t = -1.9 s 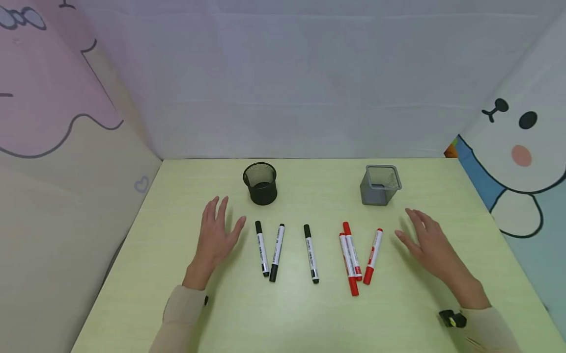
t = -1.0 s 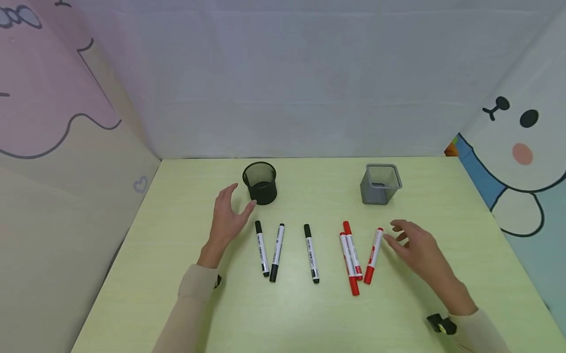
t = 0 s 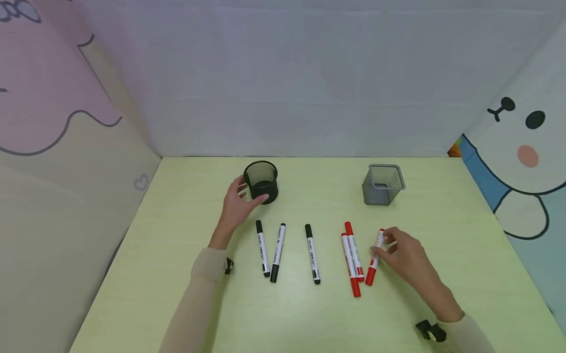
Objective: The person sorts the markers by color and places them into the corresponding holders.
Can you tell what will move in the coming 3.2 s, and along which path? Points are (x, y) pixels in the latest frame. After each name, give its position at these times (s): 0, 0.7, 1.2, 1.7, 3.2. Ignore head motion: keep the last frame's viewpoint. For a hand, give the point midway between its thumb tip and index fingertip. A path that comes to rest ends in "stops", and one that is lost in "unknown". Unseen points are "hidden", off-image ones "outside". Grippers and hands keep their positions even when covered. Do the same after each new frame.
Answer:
red and white marker: (375, 257) (377, 257) (379, 257) (379, 256) (374, 237)
right hand: (376, 245) (373, 248) (374, 248) (374, 248) (371, 227)

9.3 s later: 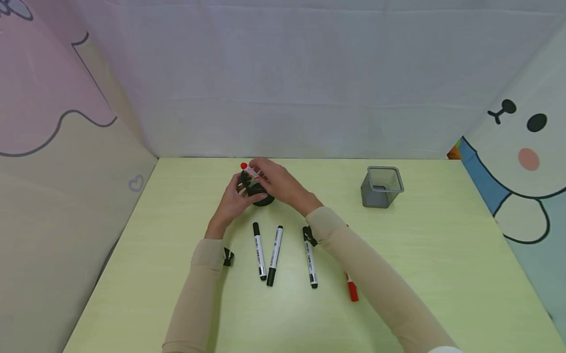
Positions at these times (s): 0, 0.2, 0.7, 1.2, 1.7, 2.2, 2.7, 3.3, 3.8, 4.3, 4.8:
right hand: (250, 173) (247, 175) (244, 180) (249, 178) (256, 178) (264, 181) (278, 186) (293, 196) (311, 206) (324, 216) (337, 228)

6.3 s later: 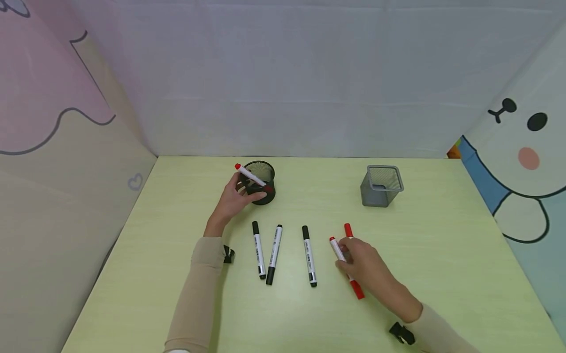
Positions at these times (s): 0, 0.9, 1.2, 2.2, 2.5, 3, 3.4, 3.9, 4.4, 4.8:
red and white marker: (347, 268) (343, 264) (341, 260) (331, 236) (327, 226) (320, 209) (316, 198) (308, 185) (299, 172) (294, 164)
right hand: (336, 258) (334, 254) (333, 247) (328, 224) (324, 214) (318, 197) (315, 187) (309, 174) (300, 162) (295, 155)

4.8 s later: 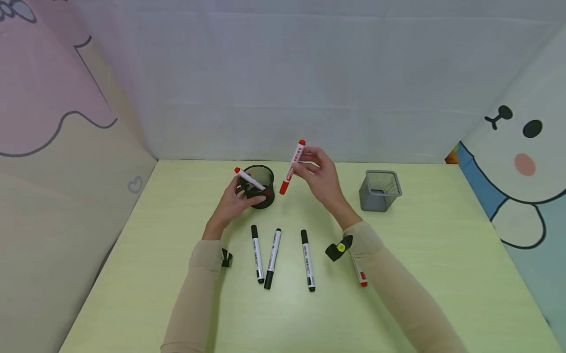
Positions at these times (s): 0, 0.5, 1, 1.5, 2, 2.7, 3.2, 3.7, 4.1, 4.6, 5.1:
red and white marker: (293, 168) (281, 159) (269, 165) (259, 173) (252, 182) stops
right hand: (294, 159) (284, 151) (269, 157) (256, 170) (245, 178) (242, 183) (246, 181) (257, 179) (265, 184) (277, 191) (291, 201)

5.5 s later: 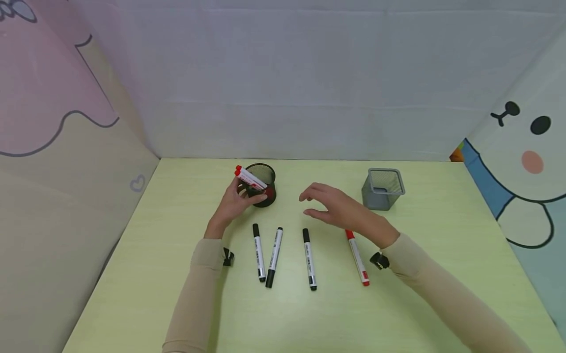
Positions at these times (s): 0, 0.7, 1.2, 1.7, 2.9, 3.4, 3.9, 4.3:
red and white marker: (357, 256) (357, 256) (357, 256) (357, 256) (357, 256) (355, 255) (351, 254) (348, 248)
right hand: (302, 209) (324, 227) (341, 240) (353, 252) (355, 263) (353, 261) (349, 257) (344, 251)

